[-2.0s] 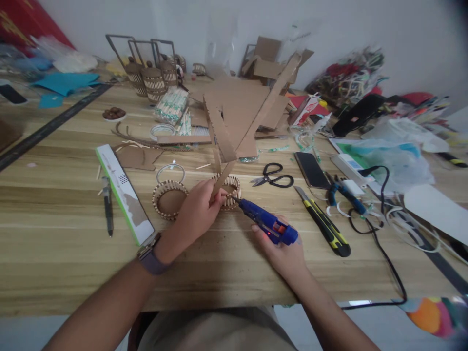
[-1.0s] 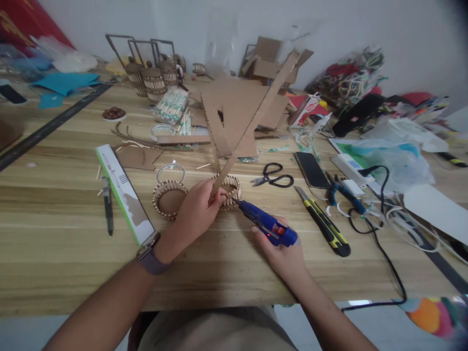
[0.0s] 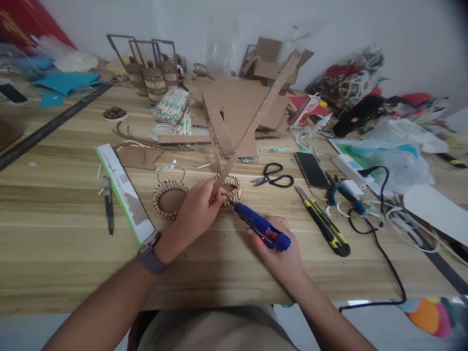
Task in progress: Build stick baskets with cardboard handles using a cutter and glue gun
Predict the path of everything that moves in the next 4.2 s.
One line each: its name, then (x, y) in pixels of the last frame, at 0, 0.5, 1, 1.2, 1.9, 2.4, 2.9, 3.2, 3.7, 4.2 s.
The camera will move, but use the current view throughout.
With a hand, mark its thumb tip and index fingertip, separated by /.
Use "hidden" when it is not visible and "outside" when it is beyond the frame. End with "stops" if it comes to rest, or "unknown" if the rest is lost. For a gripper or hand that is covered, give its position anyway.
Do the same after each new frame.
blue hot glue gun: (262, 227) (262, 227) (264, 229) (261, 229) (259, 230) (259, 230) (260, 241) (290, 217) (279, 209) hidden
long straight cardboard strip: (260, 117) (260, 118) (260, 118) (261, 118) (260, 118) (261, 118) (261, 118) (268, 126) (279, 139) (325, 153)
left hand: (220, 194)/(219, 198) (219, 195)/(218, 199) (220, 195)/(218, 199) (221, 195)/(219, 200) (220, 194)/(220, 199) (221, 194)/(218, 199) (220, 194)/(219, 199) (221, 194)/(223, 200) (223, 198)/(223, 206) (234, 210)/(244, 199)
right hand: (249, 227)/(257, 239) (249, 227)/(259, 240) (249, 228)/(260, 241) (248, 227)/(259, 242) (248, 228)/(257, 241) (248, 228)/(259, 243) (254, 240)/(258, 245) (282, 225)/(273, 220) (279, 230)/(276, 218) (243, 201)/(239, 201)

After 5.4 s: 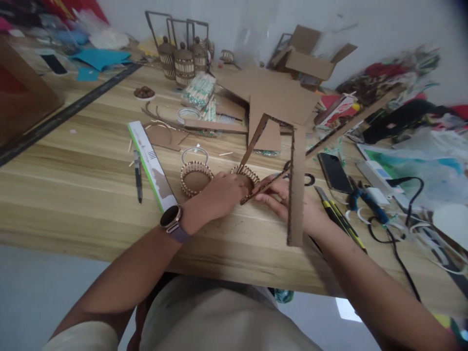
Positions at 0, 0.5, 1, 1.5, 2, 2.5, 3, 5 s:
long straight cardboard strip: (322, 145) (330, 150) (319, 147) (297, 142) (261, 155) (241, 162) (236, 165) (288, 183)
left hand: (239, 194)/(240, 199) (241, 198)/(243, 198) (247, 200)/(246, 195) (249, 198)/(247, 194) (245, 197)/(242, 200) (237, 198)/(239, 201) (236, 199)/(239, 201) (253, 200)/(249, 208)
right hand: (257, 195)/(251, 197) (256, 196)/(246, 196) (255, 195)/(246, 195) (252, 192)/(249, 197) (257, 193)/(256, 191) (251, 193)/(252, 195) (251, 192)/(253, 196) (320, 155)/(298, 119)

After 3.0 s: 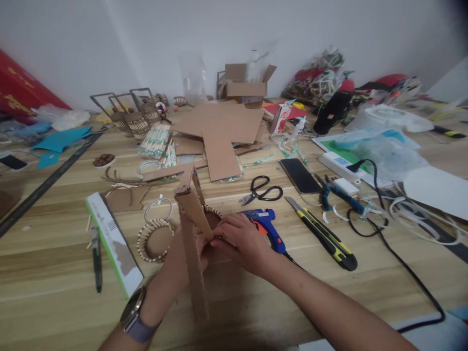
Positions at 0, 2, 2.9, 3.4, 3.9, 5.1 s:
stick basket with bent cardboard handle: (210, 218) (213, 224) (217, 226) (218, 226) (219, 226) (218, 230)
long straight cardboard strip: (195, 210) (248, 212) (250, 209) (249, 210) (251, 211) (259, 196)
left hand: (207, 244)/(212, 243) (219, 243)/(219, 252) (223, 246)/(223, 248) (225, 249)/(222, 250) (225, 248)/(223, 248) (232, 253)/(230, 242)
right hand: (209, 240)/(213, 241) (185, 242)/(181, 193) (200, 234)/(189, 196) (200, 235)/(187, 200) (207, 239)/(194, 207) (234, 222)/(225, 205)

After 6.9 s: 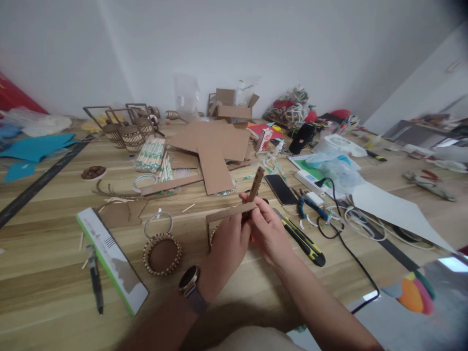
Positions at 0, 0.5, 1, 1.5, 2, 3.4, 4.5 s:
black-handled scissors: (249, 197) (249, 197) (249, 197) (249, 202) (255, 200) (257, 221) (250, 194)
stick basket with bent cardboard handle: (216, 235) (210, 234) (206, 227) (203, 227) (201, 227) stops
long straight cardboard strip: (254, 191) (248, 188) (236, 206) (228, 217) (225, 218) (230, 216) (219, 243)
left hand: (247, 217)/(254, 206) (241, 218)/(247, 205) (235, 225)/(241, 227) (225, 233)/(236, 235) (225, 233)/(233, 236) (227, 228)/(237, 234) (221, 232)/(224, 225)
right hand: (252, 208)/(239, 196) (245, 212)/(236, 199) (252, 212)/(241, 208) (261, 206)/(244, 200) (263, 197)/(250, 195) (251, 238)/(251, 226) (251, 198)/(244, 192)

